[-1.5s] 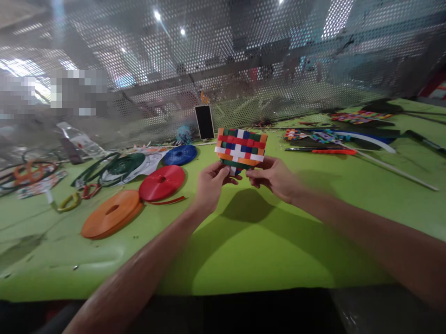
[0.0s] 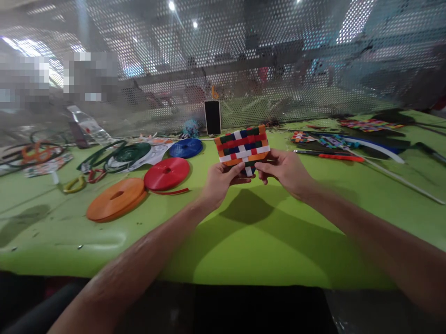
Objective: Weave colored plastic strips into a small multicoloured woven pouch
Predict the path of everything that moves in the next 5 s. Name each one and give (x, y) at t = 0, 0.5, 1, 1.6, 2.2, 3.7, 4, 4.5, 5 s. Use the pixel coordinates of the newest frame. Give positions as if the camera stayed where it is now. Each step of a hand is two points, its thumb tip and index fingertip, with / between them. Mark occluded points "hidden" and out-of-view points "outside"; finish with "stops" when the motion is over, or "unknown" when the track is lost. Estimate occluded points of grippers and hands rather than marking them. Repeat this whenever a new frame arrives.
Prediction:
multicoloured woven pouch: (243, 149) (244, 150) (241, 151) (239, 152) (238, 150) (260, 163) stops
left hand: (248, 163)/(247, 162) (251, 164)/(247, 162) (252, 166)/(248, 162) (252, 171)/(249, 165) (249, 168)/(244, 163) (255, 172)/(249, 181) (254, 170)/(247, 185) (252, 169)/(244, 182) (249, 166)/(245, 176)
right hand: (253, 164)/(255, 164) (254, 157)/(260, 165) (251, 159)/(257, 168) (251, 163)/(256, 164) (249, 166)/(256, 168) (259, 158)/(264, 159) (258, 162)/(263, 162) (259, 159)/(262, 158) (262, 158)/(262, 156)

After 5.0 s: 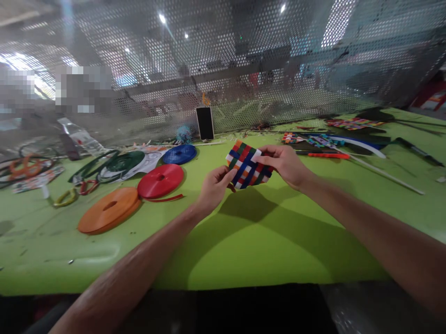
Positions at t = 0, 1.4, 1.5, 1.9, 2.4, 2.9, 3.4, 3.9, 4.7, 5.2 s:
multicoloured woven pouch: (248, 165) (257, 186) (256, 186) (254, 190) (256, 189) (251, 185) (250, 173) (245, 172) (242, 169) (236, 163)
left hand: (240, 168)/(237, 178) (245, 177)/(237, 185) (244, 174)/(237, 183) (245, 175)/(239, 183) (246, 177)/(237, 188) (243, 176)/(233, 187) (248, 182)/(238, 193) (244, 176)/(239, 183) (249, 182)/(243, 183) (245, 178)/(238, 179)
right hand: (252, 160)/(252, 158) (248, 173)/(253, 176) (247, 174)/(247, 176) (248, 168)/(249, 175) (250, 165)/(251, 174) (251, 177)/(249, 176) (253, 174)/(255, 172) (246, 174)/(246, 171) (246, 169)/(249, 168) (249, 166)/(249, 170)

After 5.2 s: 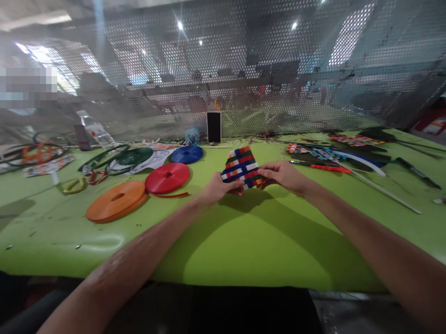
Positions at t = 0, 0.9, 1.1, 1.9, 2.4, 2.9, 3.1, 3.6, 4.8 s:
multicoloured woven pouch: (242, 168) (265, 194) (247, 170) (241, 163) (244, 158) (253, 173) (254, 171) (255, 167) (250, 171)
left hand: (250, 183)/(243, 184) (254, 194)/(253, 177) (246, 180)/(241, 170) (235, 165)/(235, 170) (232, 166)/(228, 167) (233, 173)/(241, 166) (235, 175)/(239, 155) (240, 166)/(238, 168) (232, 166)/(228, 170)
right hand: (255, 172)/(254, 176) (258, 176)/(253, 168) (263, 164)/(256, 162) (249, 177)/(252, 181) (252, 174)/(253, 175) (263, 161)/(257, 162) (260, 167)/(259, 158) (259, 166)/(260, 156) (254, 169)/(256, 157)

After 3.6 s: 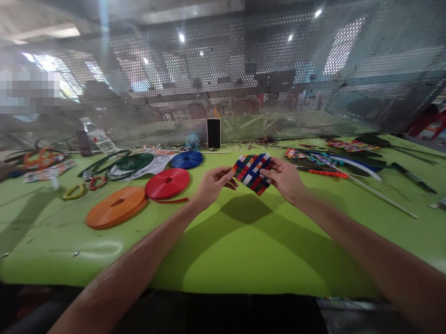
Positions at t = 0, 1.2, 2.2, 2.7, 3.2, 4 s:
left hand: (239, 171)/(237, 173) (231, 171)/(228, 175) (235, 167)/(237, 170) (236, 171)/(235, 180) (240, 171)/(233, 188) (236, 170)/(233, 177)

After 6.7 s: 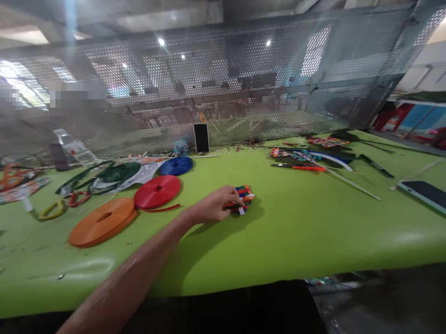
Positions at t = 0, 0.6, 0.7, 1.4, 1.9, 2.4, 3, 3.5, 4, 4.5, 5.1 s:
left hand: (229, 209)/(245, 208) (234, 211)/(245, 211) (235, 206)/(245, 206) (241, 189)/(237, 195) (240, 191)/(235, 199) (237, 194)/(238, 190) (239, 193)/(240, 186) (241, 193)/(242, 192) (240, 191)/(241, 188) stops

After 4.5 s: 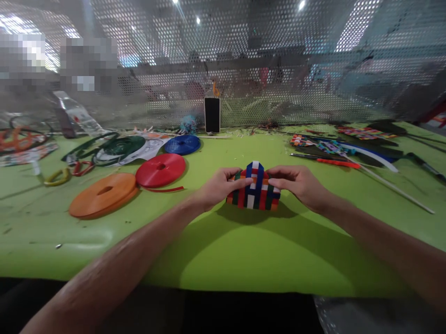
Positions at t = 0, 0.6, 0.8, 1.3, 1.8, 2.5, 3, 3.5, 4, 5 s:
multicoloured woven pouch: (254, 188) (253, 187) (250, 192) (260, 199) (263, 205) (252, 183) (252, 178) (255, 178) stops
left hand: (256, 181)/(254, 179) (254, 182)/(254, 177) (252, 176)/(252, 178) (262, 192)/(254, 183) (266, 196)/(256, 182) (255, 180)/(251, 181) (241, 157)/(245, 165) (245, 170)/(244, 168) stops
right hand: (266, 182)/(260, 178) (265, 182)/(260, 177) (262, 187)/(257, 182) (261, 181)/(259, 183) (263, 178)/(263, 184) (261, 179)/(258, 175) (258, 178)/(252, 173) (263, 177)/(259, 171) stops

